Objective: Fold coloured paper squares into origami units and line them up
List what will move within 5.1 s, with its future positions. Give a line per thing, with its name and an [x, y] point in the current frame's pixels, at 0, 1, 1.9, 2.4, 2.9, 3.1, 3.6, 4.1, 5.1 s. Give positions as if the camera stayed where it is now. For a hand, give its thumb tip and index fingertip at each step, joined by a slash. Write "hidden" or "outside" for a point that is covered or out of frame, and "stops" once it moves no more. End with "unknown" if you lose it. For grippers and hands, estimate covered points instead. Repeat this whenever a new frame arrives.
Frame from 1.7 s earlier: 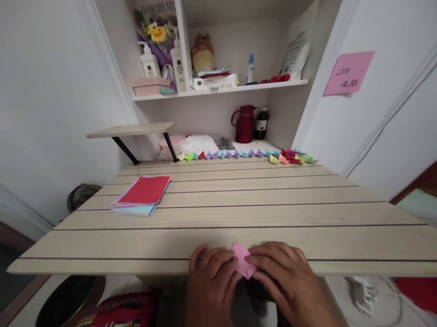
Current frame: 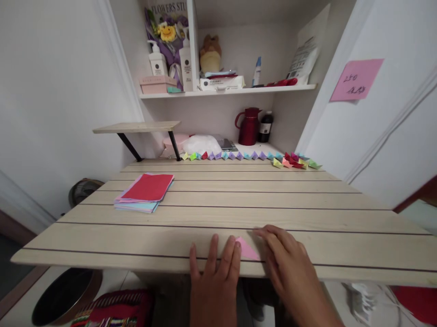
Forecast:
pink origami paper: [246, 250] [236, 251] [245, 253] [246, 231] [242, 168] [238, 175] [238, 185] [230, 183] [234, 182]
left hand: [222, 272]/[240, 247] [218, 278]/[224, 255] [250, 268]/[249, 243] [248, 276]/[249, 245] [218, 178]/[220, 177] [233, 181]/[236, 181] [237, 189]/[235, 183] [233, 179]/[230, 184] [231, 179]/[235, 183]
right hand: [264, 248]/[253, 234] [261, 285]/[245, 265] [250, 249]/[235, 240] [252, 241]/[233, 223] [240, 169]/[240, 174] [234, 177]/[238, 183] [237, 192]/[241, 192] [231, 181]/[236, 188] [240, 170]/[236, 176]

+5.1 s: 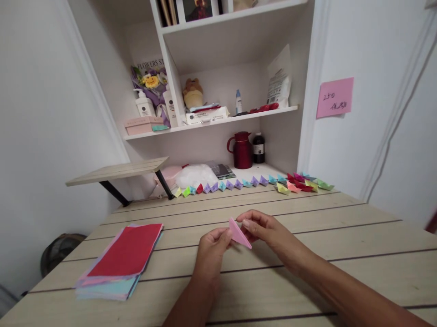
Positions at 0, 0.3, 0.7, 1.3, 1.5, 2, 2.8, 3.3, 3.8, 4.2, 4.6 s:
pink origami paper: [238, 234] [239, 236] [239, 237] [243, 236] [243, 241] [241, 243] [228, 236] [232, 239] [241, 232] [241, 245] [232, 237]
left hand: [234, 231]/[240, 233] [234, 232]/[240, 235] [234, 233]/[241, 236] [234, 229]/[244, 229] [233, 231]/[243, 226] [242, 235]/[243, 226] [227, 230]/[222, 225] [231, 233]/[226, 229] [215, 219]/[222, 213] [238, 238]/[241, 238] [229, 230]/[229, 235]
right hand: [243, 220]/[240, 225] [240, 227]/[240, 237] [239, 234]/[236, 235] [245, 234]/[246, 238] [246, 237]/[241, 240] [244, 240]/[251, 246] [239, 220]/[234, 238] [233, 245]/[240, 249] [245, 236]/[245, 242] [246, 248]/[243, 255] [244, 217]/[237, 229]

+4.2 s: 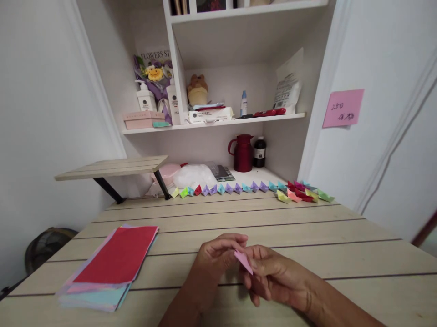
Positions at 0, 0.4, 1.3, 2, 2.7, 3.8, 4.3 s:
pink origami paper: [243, 261] [231, 248] [240, 250] [238, 250] [239, 250] [237, 253] [235, 257]
left hand: [240, 253]/[244, 253] [229, 240]/[228, 245] [236, 244]/[240, 257] [235, 247]/[234, 267] [238, 254]/[241, 260] [233, 253]/[235, 258] [233, 257]/[237, 259]
right hand: [249, 265]/[243, 271] [246, 228]/[237, 239] [237, 247]/[246, 256] [242, 263]/[242, 268] [244, 245]/[244, 247] [240, 254]/[239, 249] [243, 253]/[243, 260]

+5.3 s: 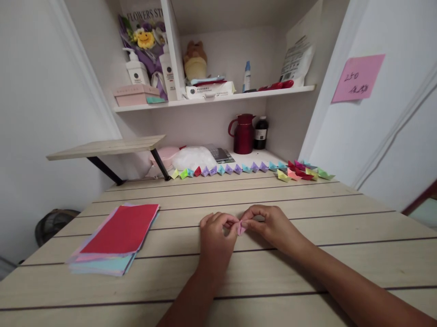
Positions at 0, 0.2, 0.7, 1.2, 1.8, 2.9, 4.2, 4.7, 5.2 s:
left hand: [236, 225]/[239, 226] [234, 225]/[236, 228] [229, 226]/[232, 227] [230, 226]/[232, 228] [231, 227]/[234, 229] [228, 226]/[230, 228] [226, 228]/[230, 227] [233, 224]/[237, 216] [234, 226]/[238, 226]
right hand: [244, 223]/[243, 228] [243, 224]/[241, 229] [248, 220]/[246, 224] [241, 224]/[236, 221] [242, 224]/[239, 227] [240, 224]/[238, 221] [248, 227]/[245, 229] [251, 223]/[246, 226] [247, 223]/[242, 226]

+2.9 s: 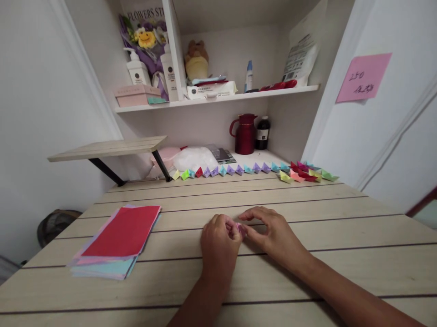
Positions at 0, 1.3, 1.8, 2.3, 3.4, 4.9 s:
left hand: [230, 229]/[233, 231] [229, 231]/[233, 230] [236, 227]/[239, 219] [236, 228]/[241, 229] [226, 227]/[231, 230] [236, 230]/[241, 232]
right hand: [243, 227]/[241, 224] [252, 230]/[248, 232] [254, 226]/[250, 229] [251, 226]/[245, 230] [251, 224]/[246, 213] [250, 230]/[243, 229]

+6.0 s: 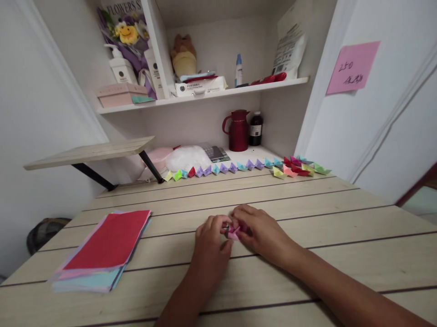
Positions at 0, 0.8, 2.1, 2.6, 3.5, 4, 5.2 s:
left hand: [226, 243]/[233, 227] [230, 243]/[236, 233] [227, 234]/[229, 232] [233, 242]/[236, 239] [227, 232]/[228, 239] [223, 231]/[223, 216] [227, 232]/[225, 239]
right hand: [242, 232]/[237, 231] [244, 232]/[237, 234] [236, 233]/[239, 232] [243, 238]/[241, 235] [237, 231]/[243, 226] [237, 227]/[237, 210] [235, 229]/[236, 229]

